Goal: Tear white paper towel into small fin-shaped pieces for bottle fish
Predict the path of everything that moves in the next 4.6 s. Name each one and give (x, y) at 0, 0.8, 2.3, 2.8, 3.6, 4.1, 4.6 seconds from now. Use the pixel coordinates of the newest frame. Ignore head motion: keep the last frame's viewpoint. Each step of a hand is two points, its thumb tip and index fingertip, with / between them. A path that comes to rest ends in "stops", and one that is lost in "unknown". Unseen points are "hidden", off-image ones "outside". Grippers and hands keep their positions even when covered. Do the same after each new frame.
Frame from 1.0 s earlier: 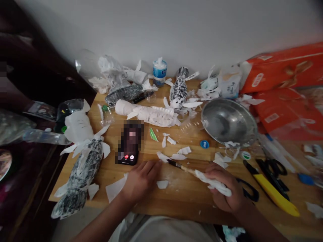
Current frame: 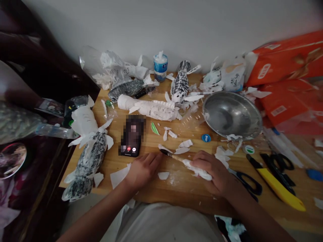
brush with paper-wrapped handle: (186, 163) (188, 165) (239, 112) (212, 113) (208, 114) stops
white paper towel sheet with holes: (121, 179) (121, 179) (121, 179) (121, 179) (136, 181) (134, 182) (147, 192)
left hand: (157, 163)/(162, 155) (158, 162)/(163, 154) (158, 148)/(161, 143) (158, 145)/(160, 147) (132, 158)/(137, 154) (123, 171)/(130, 160) (134, 180)/(134, 168)
right hand: (196, 171)/(188, 165) (201, 173)/(188, 164) (265, 110)/(264, 102) (216, 114)/(234, 95) (147, 179)/(146, 173) (140, 176)/(133, 162) (155, 171)/(144, 161)

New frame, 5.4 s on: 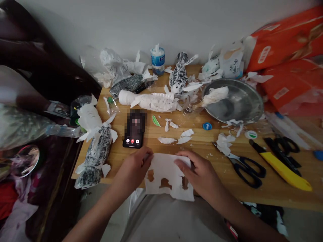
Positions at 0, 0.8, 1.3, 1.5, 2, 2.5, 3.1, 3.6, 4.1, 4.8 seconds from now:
white paper towel sheet with holes: (169, 175) (169, 151) (168, 144) (164, 147) (163, 151) (167, 155) (159, 154) stops
left hand: (152, 157)/(152, 158) (158, 150)/(165, 139) (159, 158)/(164, 149) (152, 154)/(160, 145) (149, 152)/(156, 142) (160, 154)/(168, 145) (129, 135)/(129, 127) (131, 139)/(128, 132) (133, 141)/(128, 131) (144, 135)/(143, 125)
right hand: (176, 160)/(176, 157) (176, 145)/(170, 138) (163, 158)/(159, 142) (160, 161)/(158, 143) (170, 149)/(164, 131) (176, 150)/(168, 140) (170, 141)/(168, 139) (169, 144)/(168, 142) (169, 143)/(167, 143) (174, 148)/(171, 147)

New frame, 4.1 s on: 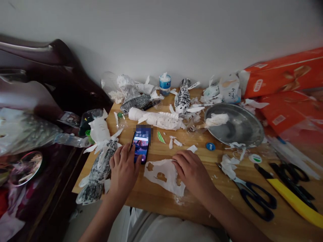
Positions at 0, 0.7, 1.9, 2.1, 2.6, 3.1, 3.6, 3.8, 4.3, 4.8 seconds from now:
white paper towel sheet with holes: (165, 173) (167, 174) (192, 146) (190, 138) (185, 139) (183, 134) (184, 137) (186, 136) (216, 144) (215, 144)
left hand: (140, 156)/(136, 145) (152, 152)/(151, 142) (199, 120)/(193, 121) (199, 122)/(194, 125) (194, 125)/(191, 125) (197, 118)/(191, 112) (198, 120)/(192, 113) (200, 119)/(194, 112) (234, 129)/(219, 123) (230, 129)/(215, 120)
right hand: (175, 161)/(172, 160) (180, 166)/(176, 165) (196, 126)/(200, 102) (199, 121)/(199, 107) (195, 119)/(198, 116) (200, 112)/(196, 115) (201, 113)/(198, 118) (202, 111)/(200, 118) (227, 118)/(222, 123) (222, 117)/(219, 123)

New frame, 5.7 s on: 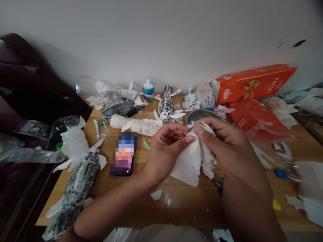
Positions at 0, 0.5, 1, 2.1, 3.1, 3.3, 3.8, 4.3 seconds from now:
white paper towel sheet with holes: (192, 158) (190, 152) (187, 154) (184, 157) (180, 141) (181, 139) (178, 134) (180, 135)
left hand: (199, 139)/(189, 132) (193, 133)/(184, 126) (191, 132)/(183, 124) (192, 136)/(184, 126) (181, 124)/(171, 119) (183, 125)/(172, 118) (180, 124)/(174, 119) (182, 126)/(177, 121)
right hand: (196, 127)/(194, 133) (199, 123)/(192, 119) (189, 135)/(188, 129) (191, 131)/(186, 130) (178, 125)/(177, 122) (180, 124)/(178, 121) (179, 123)/(179, 123) (182, 120)/(179, 123)

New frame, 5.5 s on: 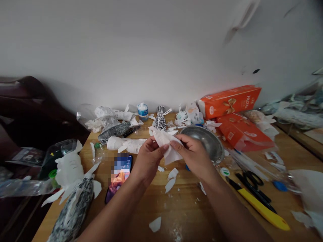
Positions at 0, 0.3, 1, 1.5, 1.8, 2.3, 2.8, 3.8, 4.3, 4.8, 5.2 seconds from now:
white paper towel sheet with holes: (168, 145) (167, 143) (161, 137) (162, 140) (161, 136) (151, 140) (156, 141) (164, 146) (152, 142) (174, 145) (175, 155)
left hand: (171, 145)/(165, 137) (172, 146)/(167, 137) (168, 144)/(161, 135) (168, 143)/(163, 137) (168, 144)/(162, 135) (158, 138)/(156, 137) (161, 142)/(159, 146) (170, 147)/(168, 146) (156, 138)/(153, 143) (177, 161)/(176, 155) (174, 180)/(168, 167)
right hand: (170, 142)/(167, 140) (171, 141)/(166, 140) (168, 147)/(166, 140) (171, 142)/(169, 143) (172, 142)/(169, 143) (156, 157)/(158, 157) (179, 147)/(187, 146) (177, 146)/(176, 150) (168, 164)/(172, 172) (182, 145)/(177, 142) (167, 158)/(168, 158)

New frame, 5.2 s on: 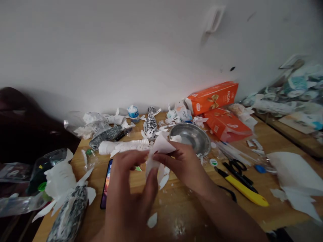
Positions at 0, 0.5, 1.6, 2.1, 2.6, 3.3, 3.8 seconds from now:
white paper towel sheet with holes: (159, 151) (162, 146) (162, 144) (163, 144) (161, 146) (158, 143) (156, 142)
left hand: (158, 174)/(151, 162) (154, 155)/(150, 152) (153, 151)/(156, 149) (155, 150)/(156, 150) (160, 150)/(157, 151) (154, 143)/(150, 141) (158, 147)/(154, 143)
right hand: (153, 155)/(155, 155) (156, 150)/(155, 149) (160, 147)/(162, 152) (162, 145)/(163, 149) (159, 146)/(162, 151) (156, 144)/(158, 146) (158, 142)/(157, 141)

